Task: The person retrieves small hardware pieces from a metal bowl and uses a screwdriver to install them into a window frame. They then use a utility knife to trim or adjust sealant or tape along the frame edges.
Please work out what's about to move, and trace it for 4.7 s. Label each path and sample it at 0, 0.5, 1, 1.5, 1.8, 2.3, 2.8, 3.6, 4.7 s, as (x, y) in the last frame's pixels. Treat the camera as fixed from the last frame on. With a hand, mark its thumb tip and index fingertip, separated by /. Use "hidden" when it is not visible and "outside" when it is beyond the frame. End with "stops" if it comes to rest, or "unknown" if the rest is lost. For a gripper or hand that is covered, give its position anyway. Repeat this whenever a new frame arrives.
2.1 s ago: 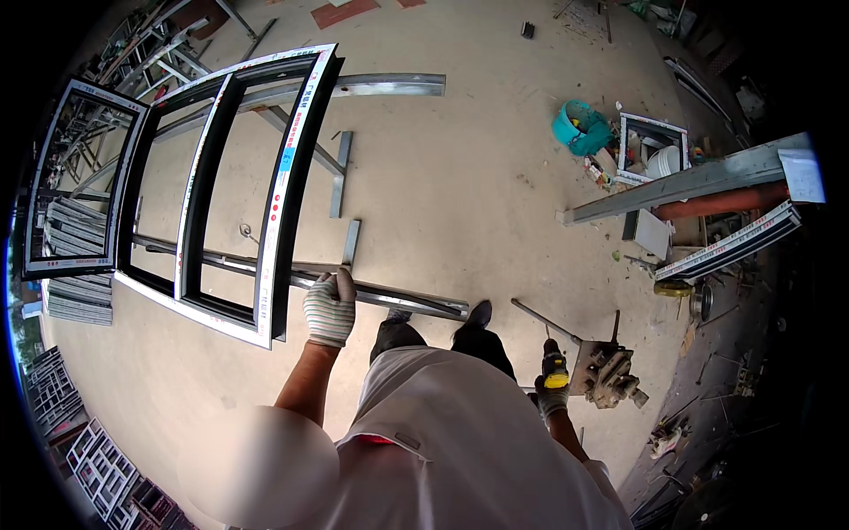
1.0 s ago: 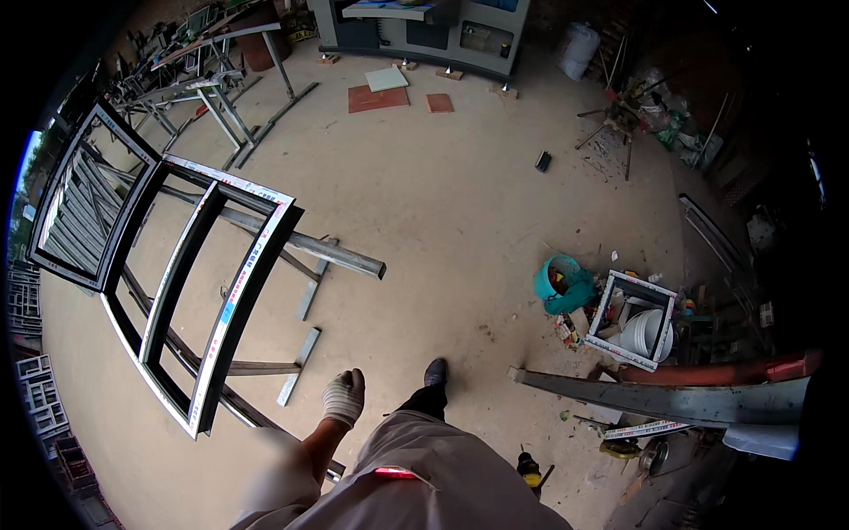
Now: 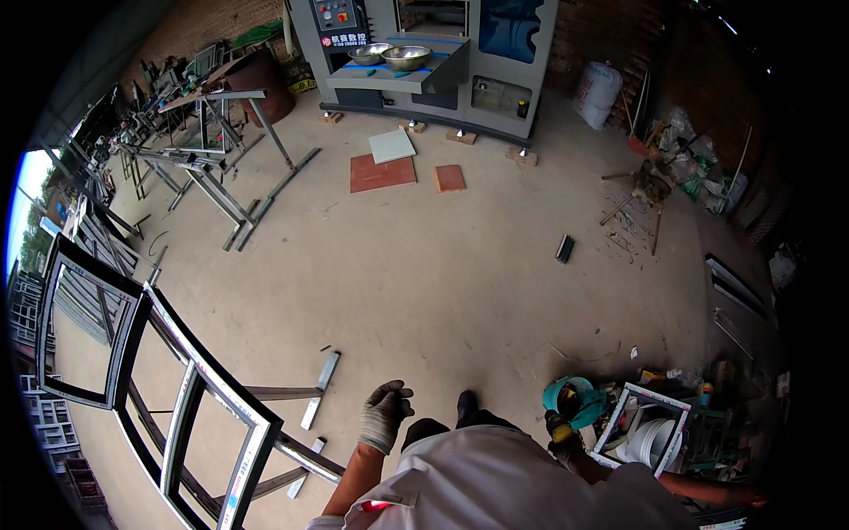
yellow and grey cordless drill: (560, 429) (536, 297) (516, 246) (495, 106) (475, 44) (448, 29) (436, 27) stops
left hand: (394, 391)/(399, 385) (351, 294)/(352, 294) (329, 182)/(331, 187) (337, 143)/(343, 148) (337, 108)/(342, 114) (336, 71)/(340, 77) (361, 46)/(363, 50) (360, 53)/(362, 54) (372, 79)/(373, 75)
right hand: (549, 426)/(552, 418) (526, 314)/(535, 310) (508, 268)/(515, 268) (491, 122)/(505, 118) (473, 55)/(488, 52) (448, 42)/(456, 38) (434, 38)/(441, 39) (436, 38)/(441, 38) (442, 39)/(450, 38)

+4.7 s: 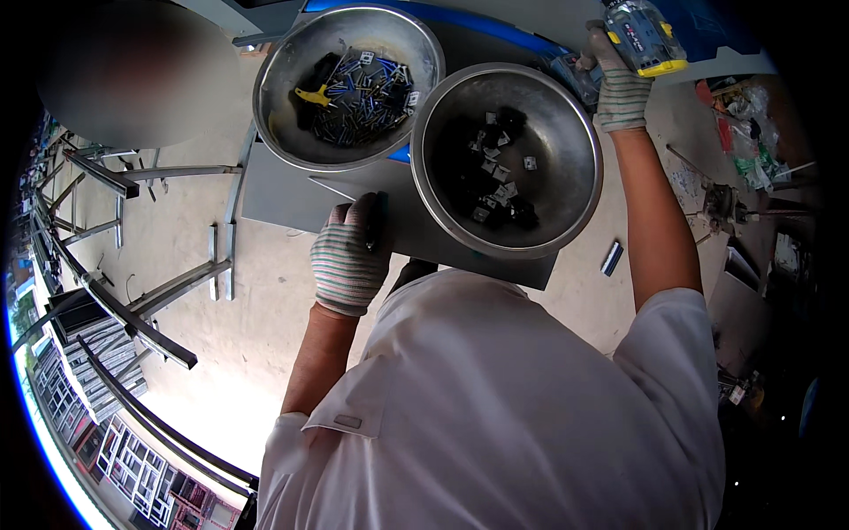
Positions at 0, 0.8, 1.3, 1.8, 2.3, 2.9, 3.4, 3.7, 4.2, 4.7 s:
yellow and grey cordless drill: (630, 40) (628, 85) stops
teal T-handle hex key: (373, 212) (428, 260) (532, 232) (599, 226) (598, 237) (601, 231) (600, 229) stops
left hand: (379, 224)/(375, 196) (426, 266)/(422, 238) (525, 274)/(541, 241) (485, 197)/(486, 173) (453, 172)/(451, 157) (490, 141)/(483, 128) (506, 150)/(488, 122) (492, 170)/(486, 158) (521, 163)/(514, 150) (512, 140)/(526, 145)
right hand: (597, 40)/(608, 27) (608, 99)/(616, 84) (541, 254)/(537, 217) (615, 215)/(607, 192) (618, 224)/(602, 202) (617, 220)/(607, 204) (617, 218)/(604, 201) (615, 217)/(603, 199) (618, 213)/(606, 197) (610, 211)/(601, 195)

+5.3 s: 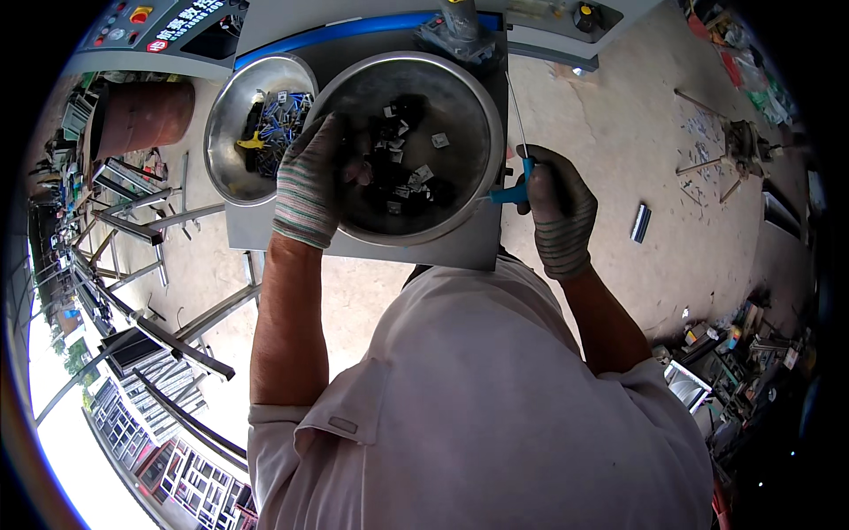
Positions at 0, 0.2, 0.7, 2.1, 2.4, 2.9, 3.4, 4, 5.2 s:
small silver square clip: hidden hidden hidden (390, 142) (390, 153) (372, 155) (364, 125) hidden hidden
left hand: (337, 114)/(361, 120) (371, 135)/(376, 129) (410, 148)/(386, 151) (368, 141)/(390, 140) (364, 154)/(397, 144) (357, 152)/(386, 145) (400, 149)/(397, 146) (422, 175)/(410, 166) (393, 150)/(400, 164)

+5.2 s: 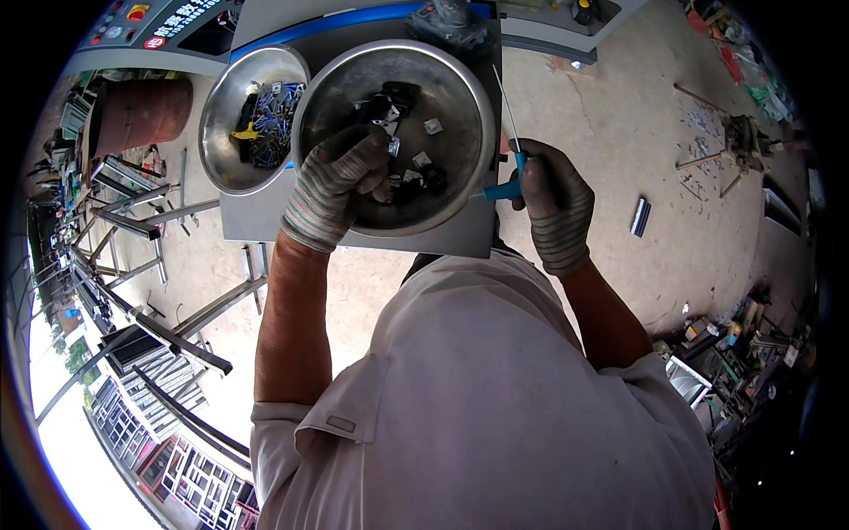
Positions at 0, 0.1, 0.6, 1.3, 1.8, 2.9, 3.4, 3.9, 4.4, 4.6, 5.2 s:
teal T-handle hex key: (513, 184) (511, 184) (507, 186) (517, 186) (530, 186) (524, 149) (387, 267) (277, 380) (262, 418) (253, 431) (267, 464)
small black hardware block: hidden hidden hidden hidden hidden hidden (261, 289) (281, 411) (277, 436) (277, 459) (279, 505)
small silver square clip: (393, 146) (388, 144) (363, 145) (331, 125) hidden hidden hidden hidden hidden hidden hidden
left hand: (382, 133)/(391, 148) (373, 132)/(382, 157) (347, 135)/(365, 134) (321, 101)/(337, 99) (385, 96)/(374, 97) (360, 96)/(360, 90) (248, 301)/(275, 290) (277, 405)/(285, 396) (268, 427)/(271, 421) (257, 436)/(261, 430) (279, 507)/(281, 504)
right hand: (527, 160)/(516, 147) (525, 162)/(515, 149) (520, 163)/(511, 149) (529, 164)/(520, 150) (541, 165)/(532, 149) (539, 143)/(529, 138) (387, 271)/(398, 240) (277, 380)/(273, 372) (263, 419)/(257, 412) (253, 431)/(247, 426) (261, 466)/(267, 461)

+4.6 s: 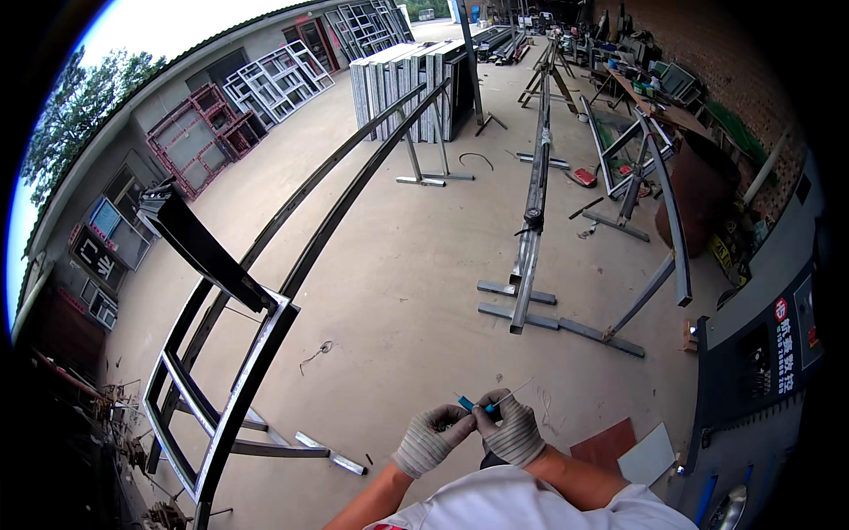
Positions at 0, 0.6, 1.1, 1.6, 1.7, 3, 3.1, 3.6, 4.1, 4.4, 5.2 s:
teal T-handle hex key: (475, 408) (364, 336) (310, 289) (299, 240) (299, 235) (185, 161) (177, 164) (164, 173) (163, 153) (159, 162) (165, 188)
small black hardware block: (418, 435) (278, 321) (159, 204) (164, 187) (165, 187) (174, 184) (174, 184) (173, 183) (177, 186) (174, 188) hidden
left hand: (472, 421)/(470, 419) (275, 323)/(280, 324) (159, 209)/(161, 208) (165, 192)/(164, 191) (165, 193)/(165, 192) (173, 193)/(174, 186) (173, 192)/(173, 185) (173, 191)/(173, 184) (176, 194)/(176, 187) (166, 191)/(168, 188) (205, 328)/(214, 325)
right hand: (477, 409)/(487, 400) (364, 326)/(366, 333) (307, 280)/(313, 289) (296, 225)/(302, 240) (296, 221)/(301, 235) (185, 144)/(186, 151) (175, 148)/(177, 154) (152, 155)/(164, 164) (145, 150)/(159, 158) (148, 154)/(162, 164) (150, 174)/(165, 180)

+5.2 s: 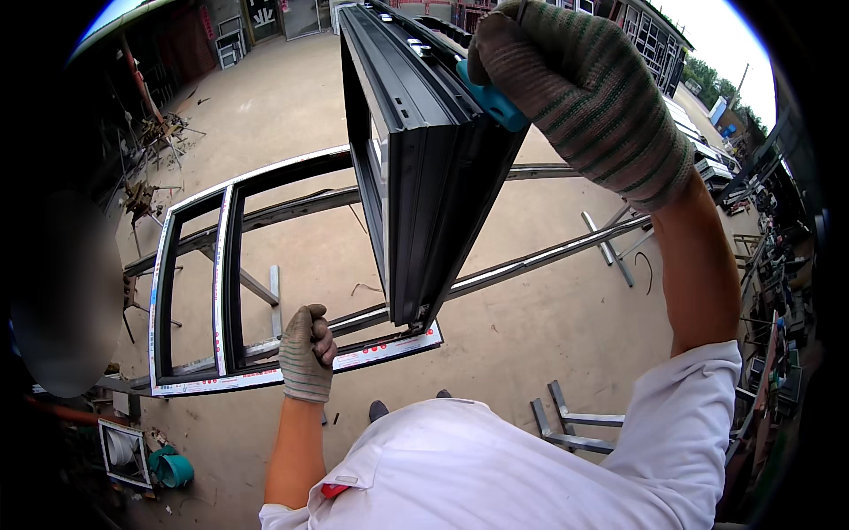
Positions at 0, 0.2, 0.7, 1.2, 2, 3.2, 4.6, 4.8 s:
teal T-handle hex key: (494, 98) (507, 75) (506, 90) (497, 105) (534, 344) (367, 377) (341, 374) (345, 368)
small silver and black fitting: hidden (326, 350) (340, 353) (349, 354) (338, 363) (338, 376) (311, 367) (293, 357)
left hand: (303, 304)/(320, 308) (317, 327)/(331, 328) (332, 344)/(345, 334) (342, 345)/(351, 337) (324, 345)/(344, 348) (322, 358)/(346, 361) (298, 366)/(311, 360) (282, 353)/(299, 351)
right hand: outside/(510, 70) (506, 0)/(516, 70) (508, 10)/(516, 75) (491, 36)/(503, 89) (557, 317)/(539, 332) (345, 379)/(351, 370) (319, 378)/(325, 368) (321, 374)/(326, 363)

